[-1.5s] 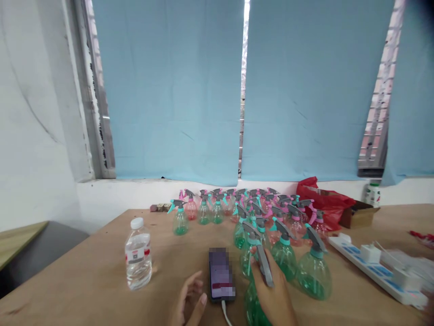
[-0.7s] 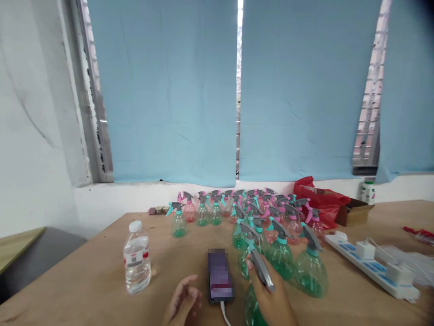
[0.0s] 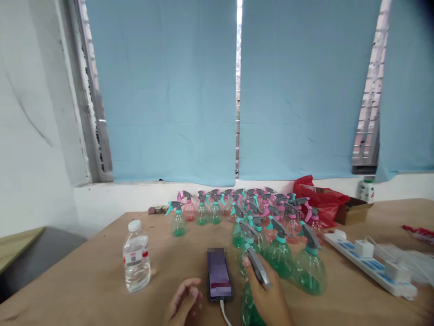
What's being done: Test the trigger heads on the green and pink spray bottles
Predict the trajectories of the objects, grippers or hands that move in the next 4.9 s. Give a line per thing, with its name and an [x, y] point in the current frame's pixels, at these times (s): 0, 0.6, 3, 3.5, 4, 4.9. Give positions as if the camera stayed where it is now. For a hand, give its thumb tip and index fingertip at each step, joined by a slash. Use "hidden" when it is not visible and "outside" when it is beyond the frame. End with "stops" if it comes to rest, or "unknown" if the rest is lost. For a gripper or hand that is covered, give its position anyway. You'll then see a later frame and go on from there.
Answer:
green spray bottle: [254, 295] [251, 295] [247, 288] [211, 221] [212, 220] [211, 228]
right hand: [246, 262]/[241, 265] [245, 262]/[241, 261] [244, 268]/[245, 250] [252, 274]/[255, 246] [247, 272]/[245, 251] [247, 275]/[239, 257]

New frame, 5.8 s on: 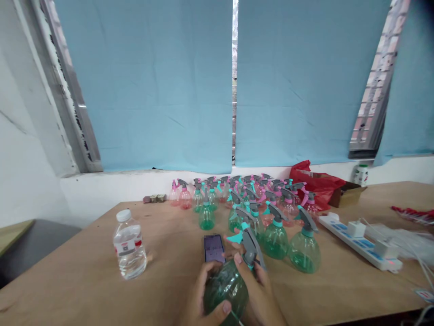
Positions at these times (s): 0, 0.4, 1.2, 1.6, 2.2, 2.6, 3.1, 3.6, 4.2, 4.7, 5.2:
green spray bottle: [228, 283] [237, 256] [235, 241] [236, 248] [237, 247] [238, 248] [238, 247] [239, 248] [239, 248] [236, 245] [220, 229]
left hand: [226, 304]/[223, 266] [208, 252]/[207, 241] [195, 227]/[195, 227] [196, 229]/[196, 231] [197, 231]/[198, 234] [199, 231]/[200, 235] [201, 232]/[201, 237] [201, 234]/[201, 237] [202, 234]/[202, 237] [228, 252]/[228, 235] [221, 244]/[215, 218]
right hand: [237, 256]/[230, 246] [227, 239]/[222, 227] [229, 221]/[226, 213] [231, 224]/[227, 215] [233, 224]/[228, 217] [232, 225]/[229, 220] [233, 227]/[230, 222] [232, 226]/[230, 221] [233, 225]/[230, 220] [234, 230]/[232, 218] [233, 233]/[235, 214]

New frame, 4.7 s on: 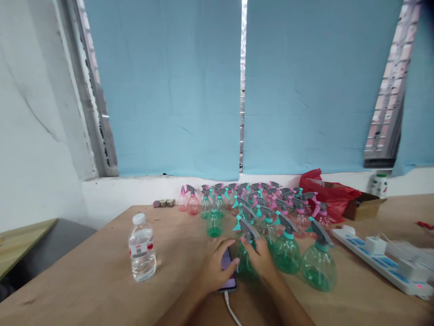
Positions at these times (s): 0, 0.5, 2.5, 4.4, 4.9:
green spray bottle: [244, 254] [228, 236] [184, 225] stops
green spray bottle: [205, 205] [205, 205] [207, 204] [230, 233] [240, 244]
left hand: [237, 260]/[237, 242] [230, 251]/[224, 224] [208, 204]/[205, 202] [209, 228]/[211, 228] [202, 226]/[203, 229]
right hand: [243, 238]/[241, 225] [242, 241]/[244, 221] [252, 230]/[244, 229] [225, 215]/[223, 211] [236, 224]/[233, 222]

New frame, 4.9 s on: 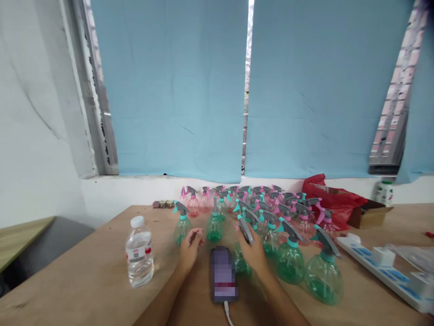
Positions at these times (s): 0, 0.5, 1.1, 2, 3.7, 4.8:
green spray bottle: [242, 252] [243, 260] [244, 262] [245, 262] [244, 262] [204, 221]
left hand: [202, 231]/[203, 233] [205, 237]/[206, 238] [203, 237]/[204, 238] [204, 239]/[205, 241] [205, 242]/[207, 245] [211, 231]/[197, 211]
right hand: [237, 230]/[234, 227] [239, 234]/[238, 229] [240, 233]/[237, 229] [240, 233]/[237, 229] [241, 239]/[241, 226] [244, 244]/[244, 229]

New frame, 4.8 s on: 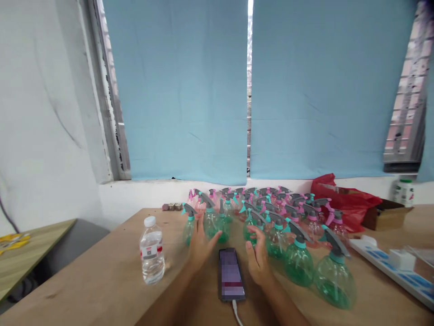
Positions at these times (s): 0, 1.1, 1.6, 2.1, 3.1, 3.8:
green spray bottle: hidden hidden hidden hidden [228, 230] [250, 255]
left hand: [218, 231]/[204, 212] [215, 224]/[207, 213] [216, 233]/[207, 220] [217, 244]/[210, 225] [234, 248]/[222, 220] [210, 232]/[213, 231]
right hand: [250, 243]/[250, 229] [246, 241]/[239, 233] [245, 198]/[246, 200] [246, 198]/[247, 198] [224, 203]/[222, 203] [243, 230]/[242, 232]

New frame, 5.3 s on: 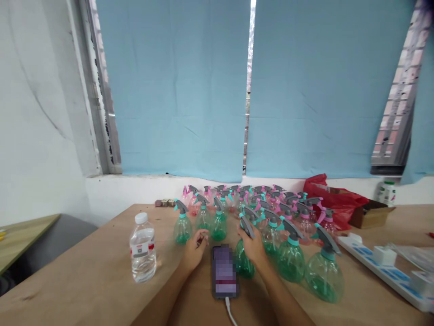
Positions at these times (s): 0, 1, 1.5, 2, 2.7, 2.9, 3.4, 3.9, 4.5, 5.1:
green spray bottle: [244, 254] [245, 250] [244, 250] [244, 251] [236, 243] [233, 206] [232, 200] [231, 202] [231, 202] hidden
green spray bottle: [251, 239] [251, 239] [251, 239] [251, 239] [251, 239] [251, 239] [251, 239] [251, 239] [251, 239] [240, 236]
right hand: [239, 225]/[237, 226] [244, 226]/[241, 223] [244, 225]/[243, 227] [242, 228]/[243, 223] [236, 222]/[234, 221] [238, 185]/[236, 187] [233, 187]/[237, 189] [239, 203]/[239, 199] [244, 206]/[246, 201] [235, 214]/[235, 212]

